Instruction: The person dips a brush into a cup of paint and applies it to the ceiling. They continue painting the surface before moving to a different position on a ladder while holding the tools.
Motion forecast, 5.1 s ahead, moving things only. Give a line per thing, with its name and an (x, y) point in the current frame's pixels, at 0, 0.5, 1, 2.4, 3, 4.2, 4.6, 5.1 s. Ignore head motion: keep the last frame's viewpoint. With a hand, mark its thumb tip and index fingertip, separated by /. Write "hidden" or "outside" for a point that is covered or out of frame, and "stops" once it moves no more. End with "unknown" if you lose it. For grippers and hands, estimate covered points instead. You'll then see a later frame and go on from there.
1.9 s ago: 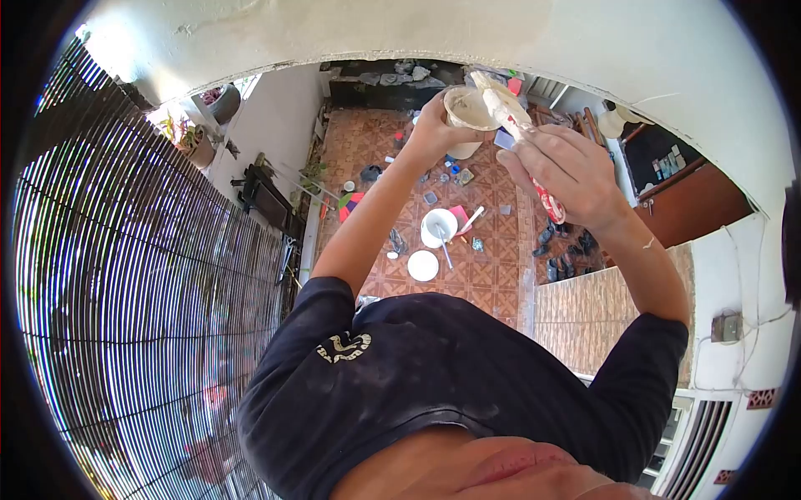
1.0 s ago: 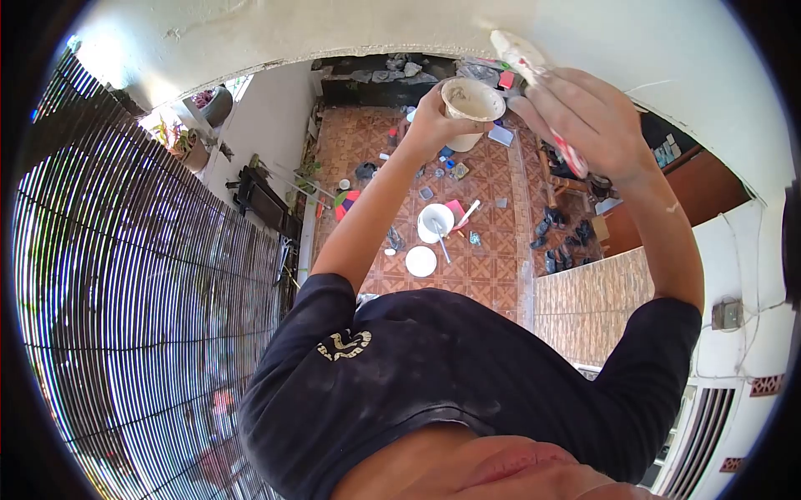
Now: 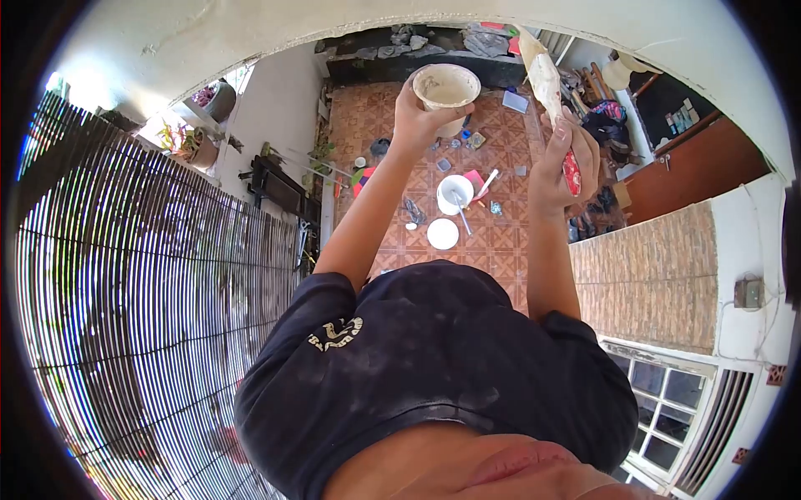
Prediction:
small plastic paint cup: (447, 90) (414, 122) (417, 183) (426, 194) (453, 179) (417, 154) (416, 132) (409, 141)
paintbrush with red-tipped handle: (551, 100) (503, 121) (509, 217) (506, 174) (525, 145) (486, 122) (483, 112) (476, 111)
left hand: (471, 111)/(446, 77) (438, 142)/(407, 106) (436, 203)/(404, 166) (444, 211)/(411, 175) (478, 198)/(441, 146) (447, 176)/(405, 125) (435, 163)/(404, 105) (431, 173)/(394, 107)
right hand: (554, 123)/(559, 118) (520, 143)/(521, 138) (522, 233)/(539, 221) (548, 171)/(536, 173) (568, 106)/(553, 128) (554, 78)/(538, 104) (560, 69)/(536, 93) (553, 69)/(527, 92)

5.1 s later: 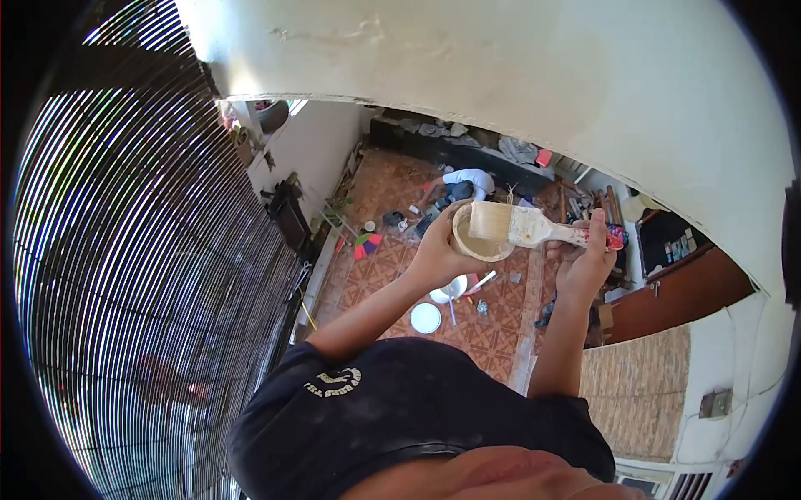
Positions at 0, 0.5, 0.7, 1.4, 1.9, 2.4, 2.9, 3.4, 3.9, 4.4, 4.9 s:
small plastic paint cup: (481, 235) (421, 208) (369, 170) (364, 131) (363, 128) (363, 139) (360, 144) (371, 149) (366, 162) (347, 175) (337, 245)
paintbrush with red-tipped handle: (539, 229) (506, 163) (434, 70) (326, 113) outside outside (312, 140) outside outside (310, 148) (338, 222)
left hand: (492, 265)/(476, 203) (438, 233)/(410, 181) (393, 190)/(366, 153) (379, 144)/(360, 118) (379, 141)/(358, 117) (379, 154)/(359, 126) (381, 160)/(366, 129) (388, 168)/(368, 136) (384, 179)/(363, 147) (364, 192)/(340, 157) (357, 271)/(324, 221)
right hand: (602, 213)/(578, 224) (575, 148)/(552, 163) (504, 36)/(492, 58) (335, 140)/(325, 135) (314, 3)/(299, 4) outside (320, 164)/(311, 148) outside outside (317, 157)/(318, 157) (334, 181)/(347, 196)

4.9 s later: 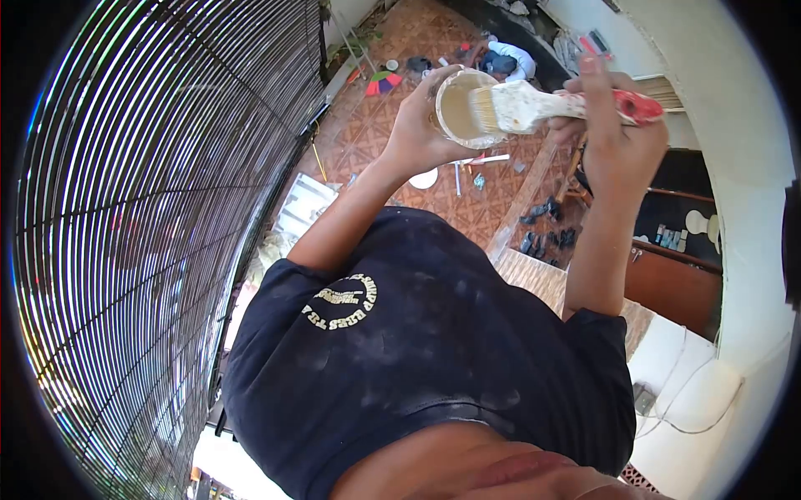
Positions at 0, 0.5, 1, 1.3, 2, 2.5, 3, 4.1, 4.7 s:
small plastic paint cup: (471, 109) (475, 124) (477, 53) outside outside outside outside (521, 56) (491, 88)
paintbrush with red-tipped handle: (551, 106) (530, 118) (622, 61) outside hidden hidden outside hidden (596, 116)
left hand: (487, 153)/(462, 69) (488, 163)/(464, 83) (502, 88)/(468, 25) (536, 15)/outside outside outside outside (530, 85)/(523, 40) (505, 112)/(493, 71)
right hand: (590, 61)/(574, 81) (559, 73)/(546, 95) (705, 78)/(677, 78) unknown

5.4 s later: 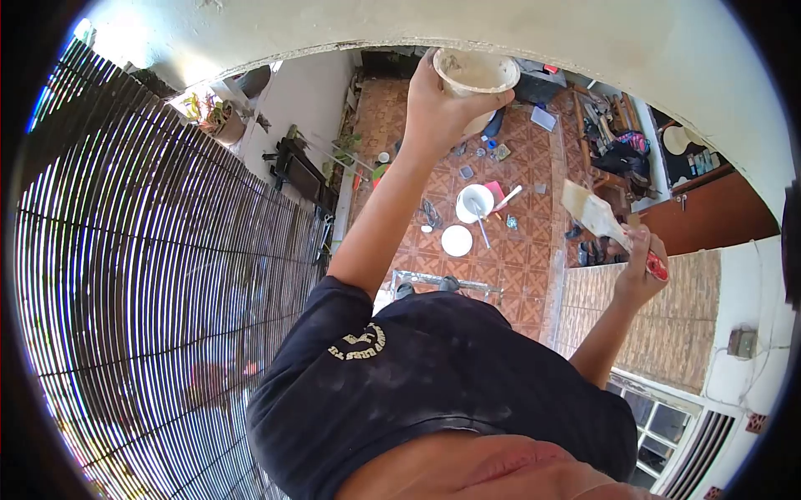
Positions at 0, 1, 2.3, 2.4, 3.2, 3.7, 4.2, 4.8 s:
small plastic paint cup: (476, 75) (562, 101) (311, 260) (307, 259) (358, 223) (391, 219) (383, 222) (371, 223)
paintbrush with red-tipped handle: (609, 226) (614, 261) (485, 215) (468, 215) (411, 203) (420, 203) (411, 202) (406, 198)
left hand: (513, 103)/(475, 58) (588, 134)/(565, 90) (336, 261)/(298, 249) (332, 261)/(293, 252) (372, 225)/(348, 219) (402, 225)/(386, 213) (393, 226)/(378, 216) (381, 226)/(366, 217)
right hand: (641, 231)/(632, 228) (638, 257)/(629, 261) (487, 197)/(490, 202) (470, 198)/(473, 202) (422, 189)/(420, 195) (433, 189)/(430, 196) (424, 189)/(422, 193) (417, 186)/(415, 190)

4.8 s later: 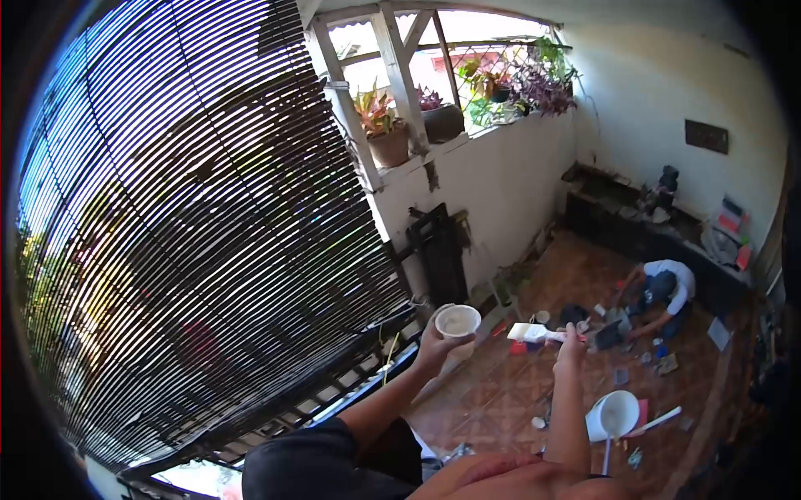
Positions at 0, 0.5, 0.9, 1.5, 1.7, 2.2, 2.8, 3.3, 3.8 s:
small plastic paint cup: (458, 324) (440, 317) (451, 318) (455, 320) (453, 323) (454, 326) (461, 325) (468, 319) (461, 317)
paintbrush with red-tipped handle: (543, 334) (522, 327) (527, 326) (529, 317) (530, 316) (534, 321) (538, 318) (545, 342) (551, 348)
left hand: (470, 339)/(457, 310) (455, 329)/(436, 305) (466, 330)/(448, 305) (470, 333)/(452, 308) (467, 334)/(450, 309) (469, 338)/(453, 312) (474, 340)/(462, 312) (478, 336)/(470, 305) (472, 334)/(463, 301)
right hand: (571, 322)/(563, 329) (550, 314)/(541, 322) (555, 314)/(544, 322) (566, 313)/(554, 321) (568, 320)/(553, 324) (578, 328)/(557, 331) (585, 329)/(558, 326) (573, 341)/(567, 343) (584, 345)/(572, 350)

